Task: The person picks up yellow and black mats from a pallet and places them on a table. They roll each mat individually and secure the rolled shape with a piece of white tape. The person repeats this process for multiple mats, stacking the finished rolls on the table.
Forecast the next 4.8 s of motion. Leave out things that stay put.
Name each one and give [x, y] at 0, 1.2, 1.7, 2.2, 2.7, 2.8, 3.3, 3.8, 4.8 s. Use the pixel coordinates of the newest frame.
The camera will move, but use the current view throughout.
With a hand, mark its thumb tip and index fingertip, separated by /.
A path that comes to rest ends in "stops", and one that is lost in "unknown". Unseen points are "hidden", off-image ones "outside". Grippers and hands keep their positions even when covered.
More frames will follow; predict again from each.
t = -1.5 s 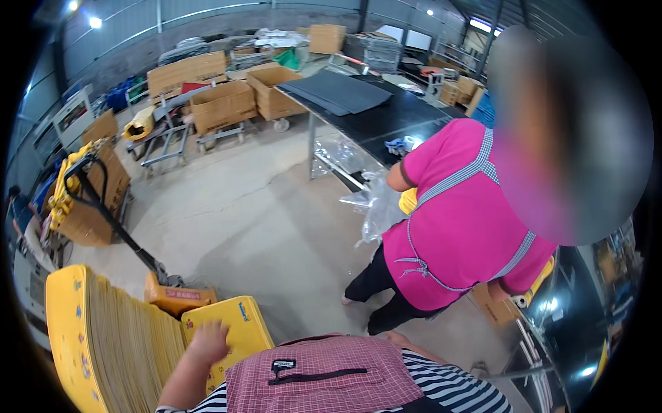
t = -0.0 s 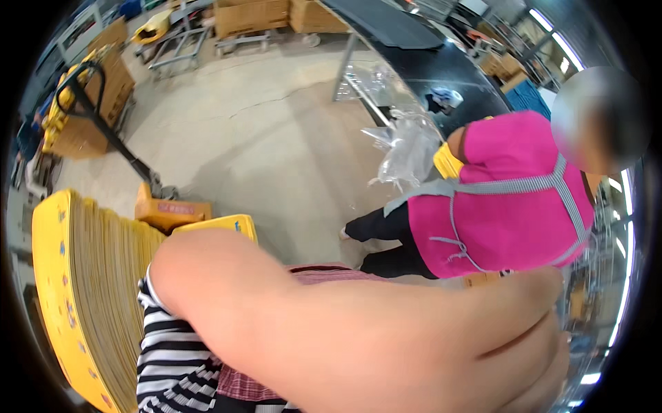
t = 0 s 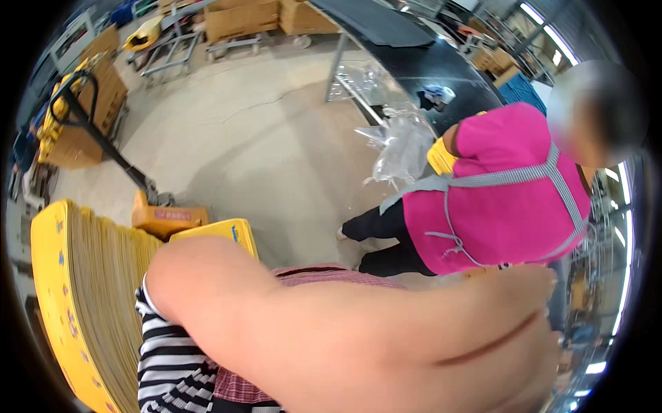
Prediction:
stack of yellow and black mats: [225, 233] [225, 233] [225, 233] [225, 233] [225, 233] [225, 233] [225, 233] [225, 233] [225, 295]
left hand: [463, 375]/[491, 358] [309, 300]/[324, 289] [240, 298]/[240, 290] [260, 295]/[262, 284] [285, 362]/[282, 358] [287, 362]/[285, 359] [282, 355]/[281, 353] [302, 351]/[301, 356] [339, 349]/[341, 351]
right hand: [356, 285]/[363, 275] [325, 282]/[330, 272] [338, 279]/[342, 272] [342, 270]/[344, 263] [354, 270]/[355, 269] [358, 268]/[359, 270] [332, 270]/[331, 264] [267, 232]/[267, 222] [234, 233]/[233, 224]

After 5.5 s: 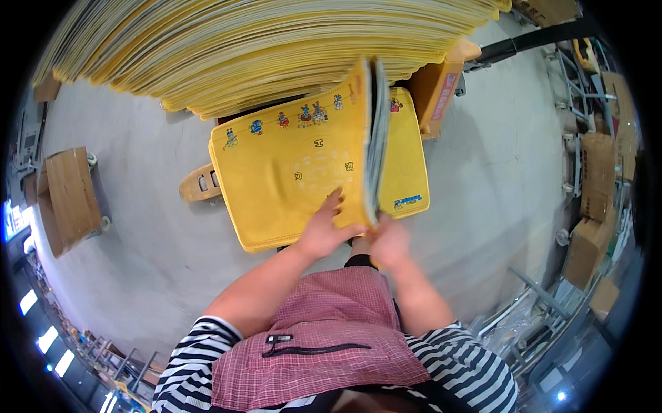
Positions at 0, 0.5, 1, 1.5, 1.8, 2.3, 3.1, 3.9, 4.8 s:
stack of yellow and black mats: [319, 165] [276, 174] [293, 174] [292, 180] [287, 181] [292, 172] [261, 247] [78, 252] [69, 297]
left hand: [353, 227]/[331, 195] [237, 224]/[229, 210] [254, 228]/[239, 220] [248, 253]/[263, 262] [223, 251]/[245, 232] [238, 206]/[249, 210] [253, 308]/[243, 278] [154, 374]/[137, 346] [110, 358]/[110, 353]
right hand: [367, 230]/[377, 218] [262, 267]/[264, 248] [356, 196]/[365, 192] [328, 216]/[337, 208] [338, 185]/[339, 184] [354, 173]/[356, 173] [386, 273]/[398, 255] [135, 312]/[151, 264] [66, 308]/[64, 295]

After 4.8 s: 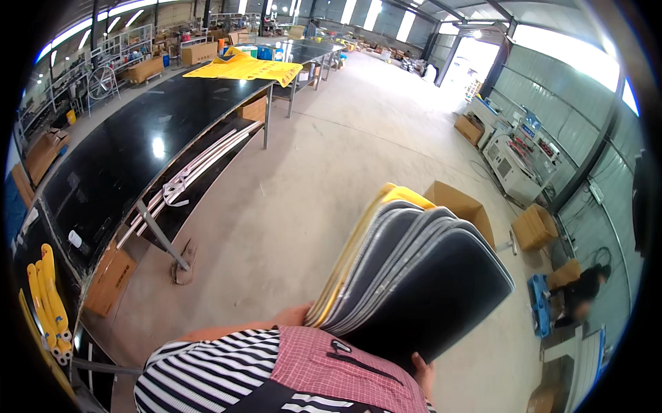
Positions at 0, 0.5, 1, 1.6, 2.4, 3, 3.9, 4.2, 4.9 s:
stack of yellow and black mats: [409, 279] [358, 200] [360, 150] [319, 113] [205, 84] [195, 117] [197, 111] [197, 111] [175, 110]
left hand: [323, 331]/[323, 310] [322, 262]/[305, 249] [322, 182]/[312, 175] [310, 142]/[300, 140] [190, 62]/[191, 51] [178, 122]/[170, 135] [167, 120]/[177, 123] [171, 114]/[170, 119] [156, 112]/[148, 114]
right hand: [415, 355]/[420, 345] [395, 245]/[397, 238] [387, 191]/[391, 189] [352, 133]/[349, 134] [226, 93]/[225, 101] [251, 92]/[249, 96] [225, 87]/[224, 96] [219, 85]/[216, 93] [197, 86]/[196, 88]

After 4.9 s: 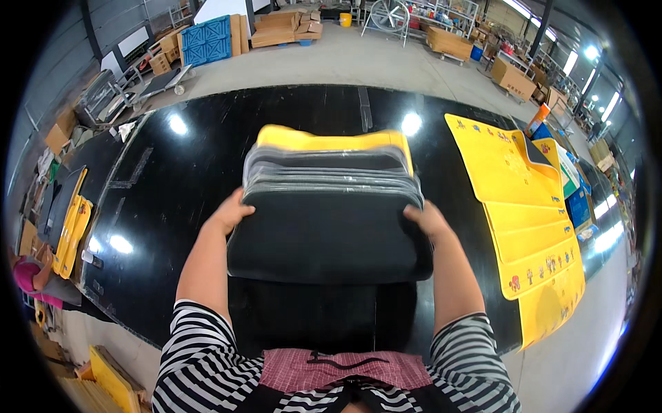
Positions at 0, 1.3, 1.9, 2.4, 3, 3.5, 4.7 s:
stack of yellow and black mats: [329, 210] [339, 214] [327, 272] [334, 286] [330, 295] [344, 285] [344, 285]
left hand: [255, 206]/[254, 185] [272, 196]/[262, 180] [146, 300]/[158, 264] [229, 317]/[229, 302] [305, 382]/[289, 358] [398, 407]/[402, 387] [545, 367]/[550, 359]
right hand: [407, 213]/[413, 203] [407, 215]/[424, 205] [463, 297]/[454, 264] [430, 361]/[442, 335] [416, 384]/[432, 360] outside [508, 411]/[506, 409]

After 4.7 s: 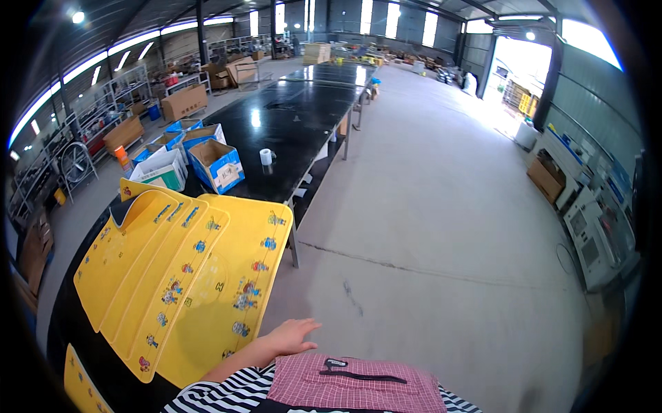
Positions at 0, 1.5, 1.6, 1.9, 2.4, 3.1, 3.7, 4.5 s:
roll of white tape: [267, 157] [299, 171] [304, 171] [331, 219] [293, 368] outside outside [135, 409]
left hand: [314, 346]/[318, 324] [296, 191]/[293, 188] [301, 191]/[300, 190] [308, 243]/[316, 239] [260, 364]/[279, 347] outside outside unknown
right hand: [389, 371]/[394, 361] [384, 260]/[386, 261] [384, 259]/[385, 260] [351, 237]/[339, 230] [300, 352]/[279, 351] outside outside outside

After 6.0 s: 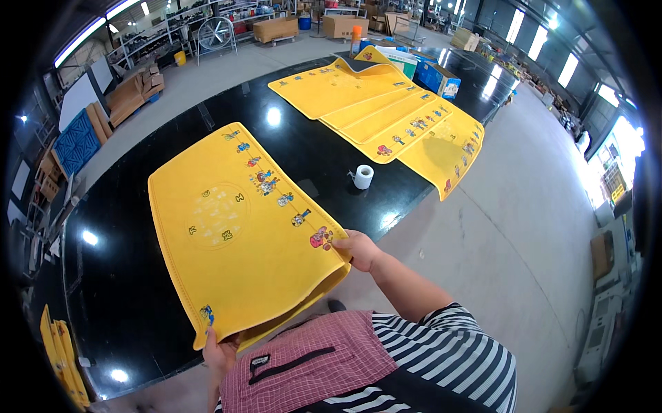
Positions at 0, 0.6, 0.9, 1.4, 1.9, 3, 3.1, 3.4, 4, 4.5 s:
yellow mat with black backing: [238, 227] [156, 182] [177, 167] [228, 226] [226, 230] [224, 221] [225, 223] [231, 235] stops
right hand: [331, 240]/[324, 236] [415, 66]/[364, 25] outside [307, 233]/[310, 211] [323, 243]/[318, 227] [276, 255]/[263, 243] [278, 258]/[264, 247] [294, 280]/[279, 272] [293, 281]/[288, 282] [290, 275]/[287, 272]

